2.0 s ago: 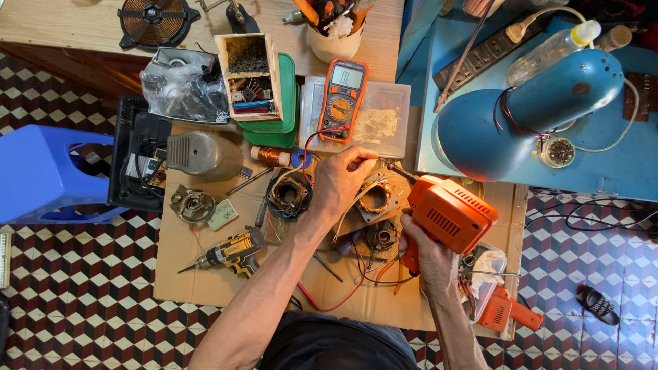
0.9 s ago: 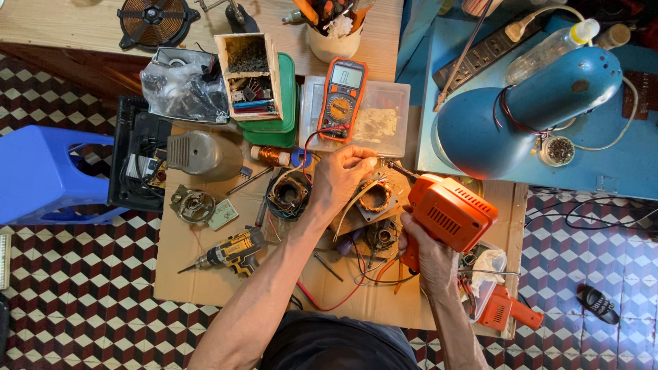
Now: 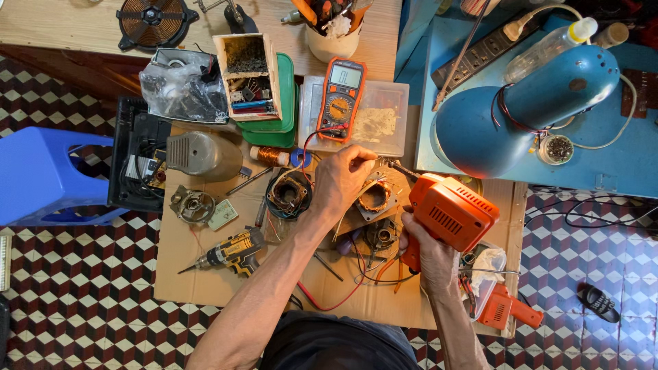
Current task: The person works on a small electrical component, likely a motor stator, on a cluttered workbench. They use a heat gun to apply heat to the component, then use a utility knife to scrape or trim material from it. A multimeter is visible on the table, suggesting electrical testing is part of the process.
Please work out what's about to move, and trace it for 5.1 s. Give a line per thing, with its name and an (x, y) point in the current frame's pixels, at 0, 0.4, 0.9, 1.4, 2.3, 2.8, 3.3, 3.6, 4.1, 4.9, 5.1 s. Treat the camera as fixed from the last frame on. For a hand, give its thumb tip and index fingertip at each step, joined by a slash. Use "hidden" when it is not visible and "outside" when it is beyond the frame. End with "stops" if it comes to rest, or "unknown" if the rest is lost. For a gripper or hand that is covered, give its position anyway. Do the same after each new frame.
left hand: (372, 161)/(371, 156) (374, 163)/(374, 148) (370, 160)/(374, 141) (371, 155)/(373, 143) (368, 158)/(369, 142) (368, 158)/(368, 141) (369, 154)/(366, 139) (365, 155)/(361, 142) (374, 158)/(369, 149) stops

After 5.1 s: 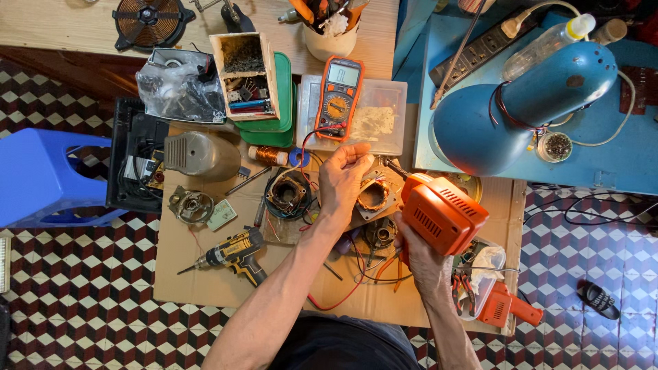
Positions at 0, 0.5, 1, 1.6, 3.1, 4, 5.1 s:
orange soldering gun: (441, 214) (443, 214) (444, 215) (445, 215) (454, 228) (621, 196) (618, 170)
left hand: (371, 157)/(368, 149) (373, 164)/(372, 159) (372, 161)/(371, 163) (372, 161)/(370, 160) (341, 159)/(341, 149) (307, 201)/(302, 192) (346, 173)/(349, 170)
right hand: (399, 219)/(402, 217) (400, 218)/(401, 222) (402, 219)/(402, 216) (402, 219)/(402, 218) (409, 233)/(411, 229) (599, 215)/(641, 214) (487, 256)/(488, 245)

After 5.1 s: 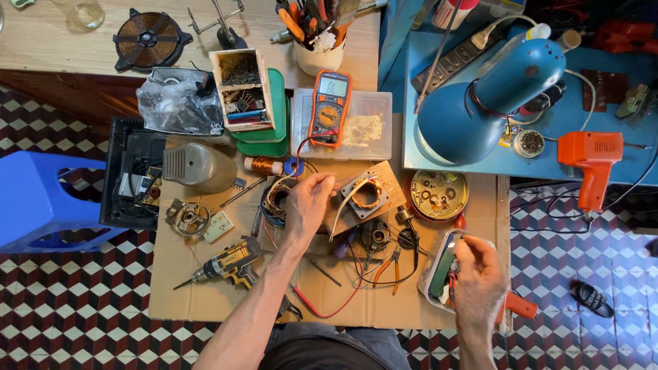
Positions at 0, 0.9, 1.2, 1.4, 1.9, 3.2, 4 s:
left hand: (330, 178)/(333, 175) (352, 174)/(348, 172) (357, 174)/(355, 174) (356, 174)/(354, 173) (357, 174)/(354, 169) (357, 176)/(354, 174) (361, 172)/(358, 170)
right hand: (464, 244)/(465, 235) (380, 168)/(373, 173) (382, 173)/(375, 176) (379, 165)/(373, 169) (364, 166)/(363, 169) (366, 163)/(365, 168) (373, 165)/(369, 171)

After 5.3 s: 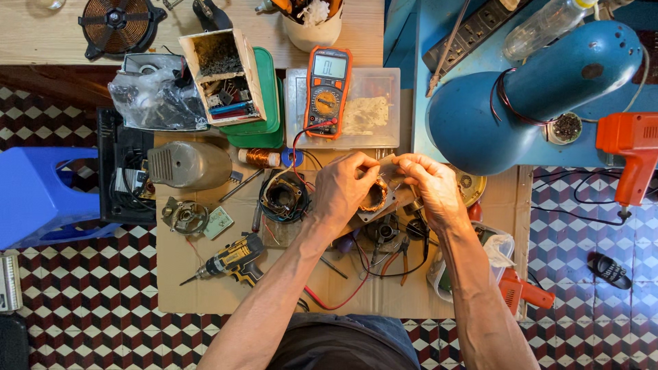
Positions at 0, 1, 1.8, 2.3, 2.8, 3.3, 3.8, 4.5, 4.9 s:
green utility knife: hidden (453, 258) (453, 258) (453, 258) (454, 246) (466, 292) (409, 213) (401, 217) (402, 217)
left hand: (377, 169)/(371, 164) (361, 161)/(361, 159) (364, 169)/(361, 167) (365, 170)/(362, 168) (365, 173)/(364, 170) (369, 169)/(366, 167) stops
right hand: (405, 162)/(396, 161) (479, 229)/(472, 227) (382, 268)/(380, 271) (407, 263)/(407, 259) (441, 253)/(462, 247) (478, 283)/(473, 260) (401, 182)/(387, 174) (388, 180)/(376, 166) (390, 181)/(378, 166)

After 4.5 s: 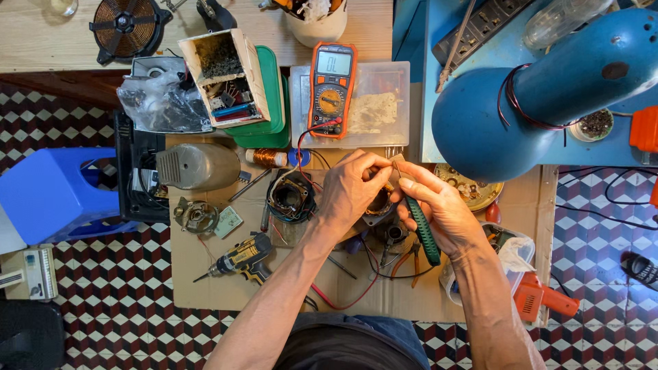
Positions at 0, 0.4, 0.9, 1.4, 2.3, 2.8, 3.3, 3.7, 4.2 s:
green utility knife: (419, 222) (421, 222) (420, 222) (422, 223) (424, 224) (426, 222) (431, 218) (433, 218) (439, 216)
left hand: (388, 171)/(388, 163) (387, 170)/(384, 165) (389, 172)/(386, 167) (387, 173)/(385, 167) (388, 172)/(385, 167) (388, 171)/(386, 168) (387, 173)/(390, 173) (387, 174)/(389, 173) (391, 177)/(391, 178)

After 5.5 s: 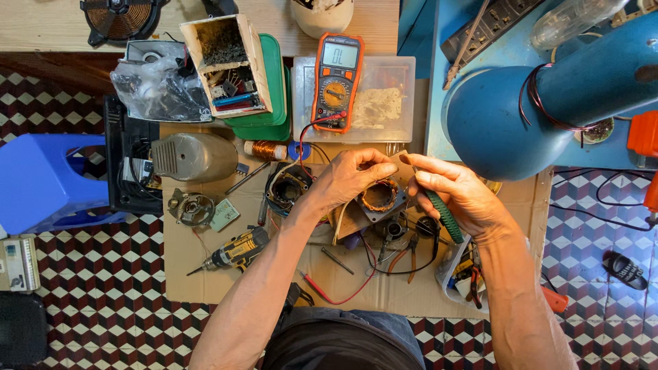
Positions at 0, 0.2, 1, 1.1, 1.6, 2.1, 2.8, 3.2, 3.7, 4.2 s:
green utility knife: (439, 207) (442, 206) (443, 237) (444, 237) (419, 239) (415, 233) (424, 227) stops
cream sleeved lead wire: (341, 215) (341, 215) (341, 215) (341, 215) hidden hidden hidden (350, 197) (361, 190) (365, 189)
left hand: (391, 167)/(392, 170) (391, 168)/(391, 169) (393, 166)/(393, 167) (394, 167)/(393, 167) (395, 172)/(394, 167) (393, 171)/(390, 167) (383, 160)/(380, 154) (360, 200)/(350, 187) (361, 191)/(357, 185) (372, 192)/(366, 183)
right hand: (424, 176)/(407, 159) (435, 172)/(416, 155) (444, 196)/(424, 179) (445, 197)/(425, 180) (411, 196)/(410, 172) (404, 188)/(401, 164) (420, 182)/(406, 162) stops

